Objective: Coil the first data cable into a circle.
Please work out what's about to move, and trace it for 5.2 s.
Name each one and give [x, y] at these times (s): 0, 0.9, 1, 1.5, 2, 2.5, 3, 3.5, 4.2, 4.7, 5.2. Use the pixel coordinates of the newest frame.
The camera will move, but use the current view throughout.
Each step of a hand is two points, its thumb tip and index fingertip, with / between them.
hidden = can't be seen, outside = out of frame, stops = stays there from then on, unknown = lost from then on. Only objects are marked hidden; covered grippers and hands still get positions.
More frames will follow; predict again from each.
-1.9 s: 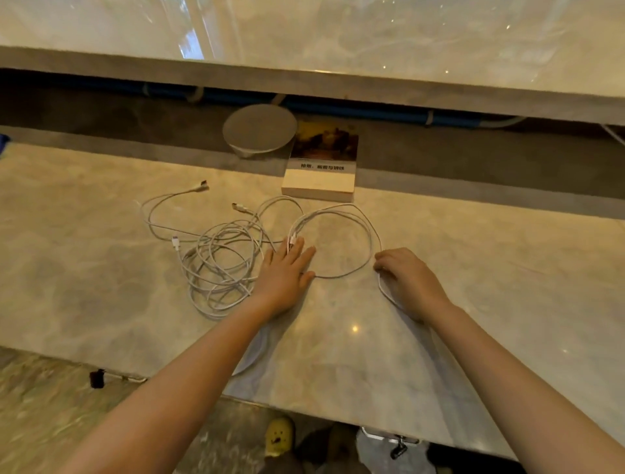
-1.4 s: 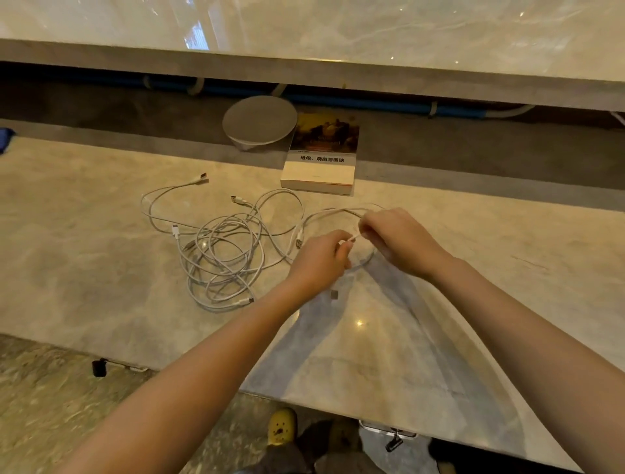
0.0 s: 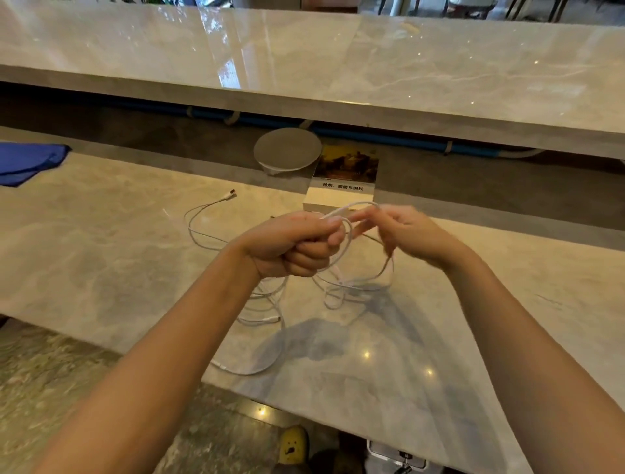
white data cable: [352, 244] [325, 186] [328, 177] [364, 173] [344, 194] [350, 190] [358, 210] [364, 199] [376, 185] [370, 175] [386, 217]
left hand: [347, 220]/[337, 241] [270, 142]/[269, 153] [270, 134]/[270, 148] [361, 175]/[375, 190] [344, 172]/[352, 185] [347, 155]/[354, 166] [368, 183]/[370, 192] [378, 189]/[373, 198] [360, 165]/[383, 186] [354, 126]/[387, 129] [392, 195]/[392, 219]
right hand: [364, 210]/[348, 224] [390, 240]/[387, 259] [399, 229]/[390, 241] [359, 162]/[350, 163] [369, 239]/[369, 256] [392, 297]/[390, 299] [360, 229]/[348, 241] [346, 238]/[346, 241] [387, 182]/[369, 185] [396, 225]/[393, 241] [379, 218]/[391, 209]

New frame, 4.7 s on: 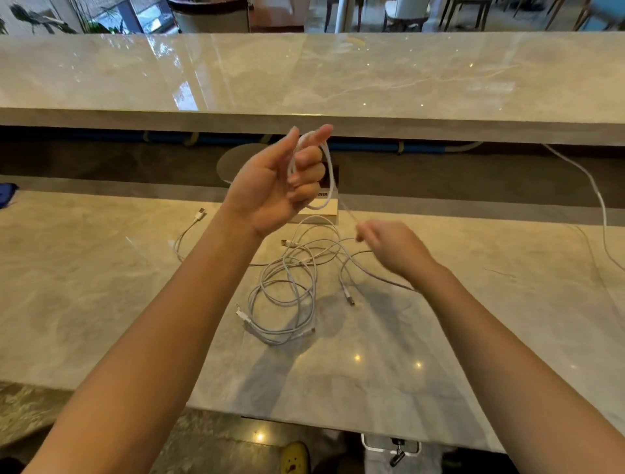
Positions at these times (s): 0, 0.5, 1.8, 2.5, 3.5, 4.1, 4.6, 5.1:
white data cable: [328, 181] [347, 217] [328, 208] [335, 189] [327, 208] [327, 211] [324, 218] [338, 222]
left hand: [305, 137]/[335, 137] [349, 197]/[353, 218] [311, 197]/[315, 212] [301, 156]/[305, 170] [319, 185]/[334, 203] [309, 181]/[322, 196] [300, 190]/[314, 201] [318, 198]/[329, 214]
right hand: [360, 224]/[359, 240] [340, 219]/[350, 209] [329, 214]/[324, 225] [347, 212]/[337, 205] [320, 190]/[326, 183] [338, 200]/[334, 224] [352, 217]/[352, 235] [359, 210]/[337, 229]

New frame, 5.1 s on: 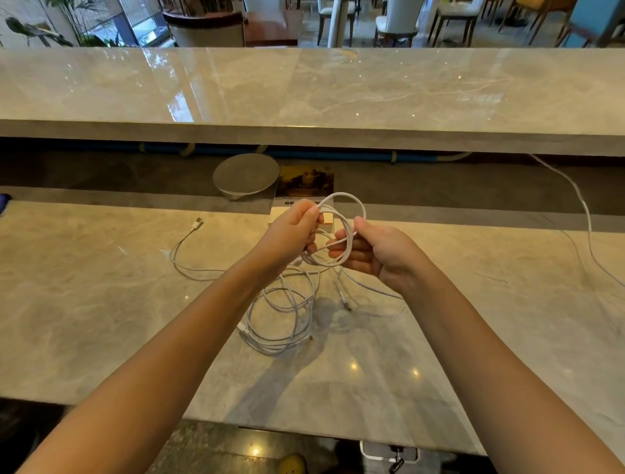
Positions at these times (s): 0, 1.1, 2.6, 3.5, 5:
white data cable: [334, 230] [335, 224] [351, 235] [350, 250] [369, 270]
left hand: [315, 207]/[326, 222] [310, 200]/[330, 195] [341, 239]/[351, 211] [340, 230]/[349, 240] [349, 252]/[359, 257]
right hand: [355, 218]/[333, 237] [357, 251]/[362, 264] [365, 206]/[354, 221] [366, 219]/[352, 232] [373, 245]/[370, 244]

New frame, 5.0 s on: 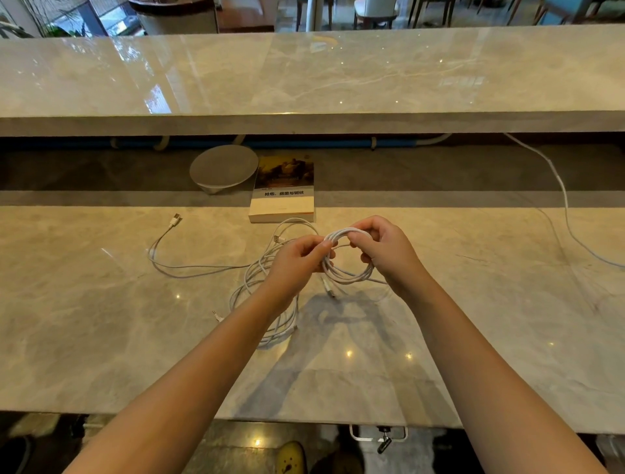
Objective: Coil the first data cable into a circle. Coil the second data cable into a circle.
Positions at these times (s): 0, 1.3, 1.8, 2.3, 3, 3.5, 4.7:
white data cable: [347, 256] [374, 267] [368, 261] [390, 277] [376, 340] stops
light grey data cable: [288, 318] [288, 318] [288, 318] [288, 318] [288, 318] [374, 270] [370, 206]
left hand: [328, 240]/[338, 244] [349, 245]/[357, 248] [342, 236]/[349, 235] [373, 267]/[369, 257] [360, 335]/[348, 315] [344, 267]/[346, 261] [357, 196]/[355, 191]
right hand: [351, 231]/[348, 230] [390, 255]/[380, 251] [383, 245]/[371, 243] [406, 264]/[395, 264] [382, 321]/[381, 317] [366, 267]/[360, 271] [342, 140]/[336, 129]

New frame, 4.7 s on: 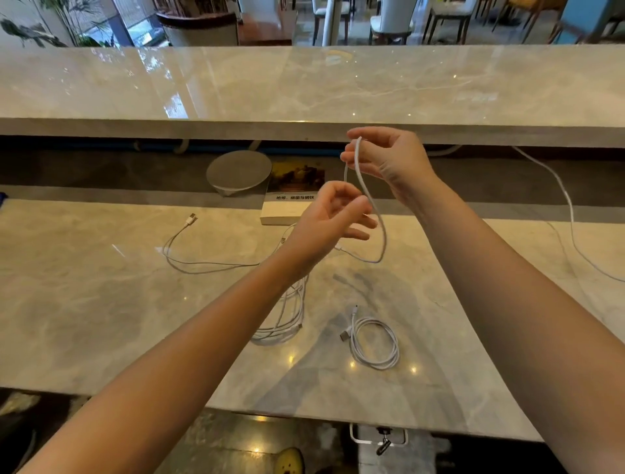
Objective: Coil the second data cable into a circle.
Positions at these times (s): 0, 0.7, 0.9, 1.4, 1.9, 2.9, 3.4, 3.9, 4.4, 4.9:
light grey data cable: [373, 200] [399, 104] [359, 154] [336, 174] [335, 188] [328, 135] [322, 145] [318, 144] [296, 126] [286, 137]
left hand: [364, 198]/[363, 194] [285, 154]/[297, 169] [282, 109]/[307, 103] [335, 168]/[332, 192] [305, 152]/[315, 171] [252, 68]/[269, 74] [322, 134]/[321, 158] [295, 114]/[297, 133] [262, 104]/[265, 111] [273, 118]/[284, 129]
right hand: [352, 147]/[347, 137] [410, 110]/[401, 116] [370, 170]/[365, 171] [341, 176]/[355, 157] [332, 141]/[333, 168] [366, 211]/[355, 219] [322, 144]/[332, 136] [339, 127]/[323, 142] [357, 154]/[349, 174] [318, 214]/[324, 216]

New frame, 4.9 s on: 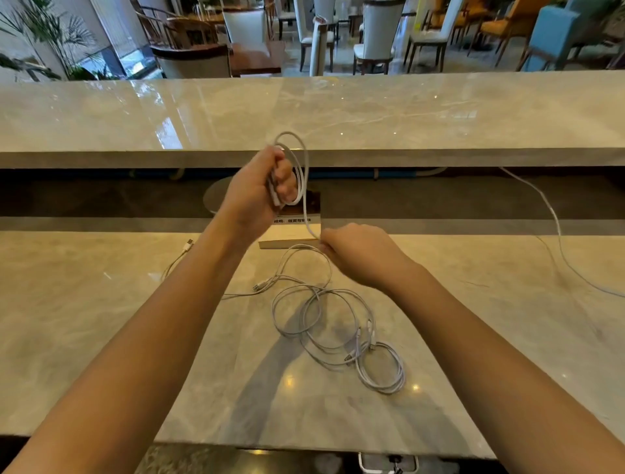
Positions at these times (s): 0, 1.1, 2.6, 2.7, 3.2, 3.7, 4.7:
light grey data cable: [295, 176] [323, 217] [316, 240] [313, 237] [313, 238] [320, 237] [344, 231]
left hand: [274, 151]/[285, 162] [309, 189]/[322, 202] [310, 206]/[312, 224] [305, 200]/[308, 214] [295, 194]/[313, 204] [302, 206]/[320, 199] [319, 229]/[330, 226]
right hand: [319, 240]/[325, 241] [338, 205]/[326, 221] [333, 249]/[329, 242] [335, 245]/[334, 235] [355, 242]/[354, 243] [331, 258]/[322, 253] [360, 232]/[353, 228]

